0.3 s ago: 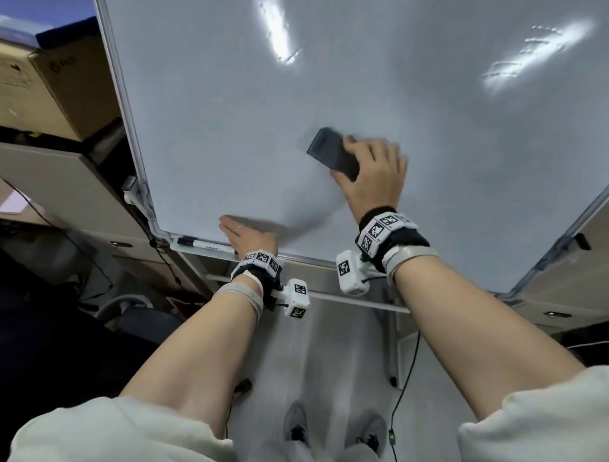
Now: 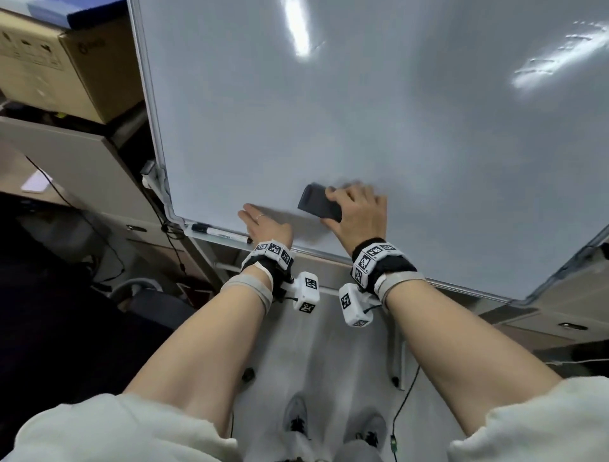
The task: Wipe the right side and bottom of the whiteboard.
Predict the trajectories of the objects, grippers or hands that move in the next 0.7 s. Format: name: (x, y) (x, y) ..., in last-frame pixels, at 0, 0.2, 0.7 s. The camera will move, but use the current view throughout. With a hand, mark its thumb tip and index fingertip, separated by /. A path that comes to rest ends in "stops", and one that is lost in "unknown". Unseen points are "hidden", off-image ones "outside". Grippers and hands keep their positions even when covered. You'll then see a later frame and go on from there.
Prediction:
dark gray whiteboard eraser: (323, 203) (338, 156) (286, 230)
left hand: (280, 231)/(245, 210) (278, 233)/(245, 209) (236, 235)/(223, 219)
right hand: (324, 223)/(333, 197) (333, 182)/(347, 155) (289, 245)/(293, 223)

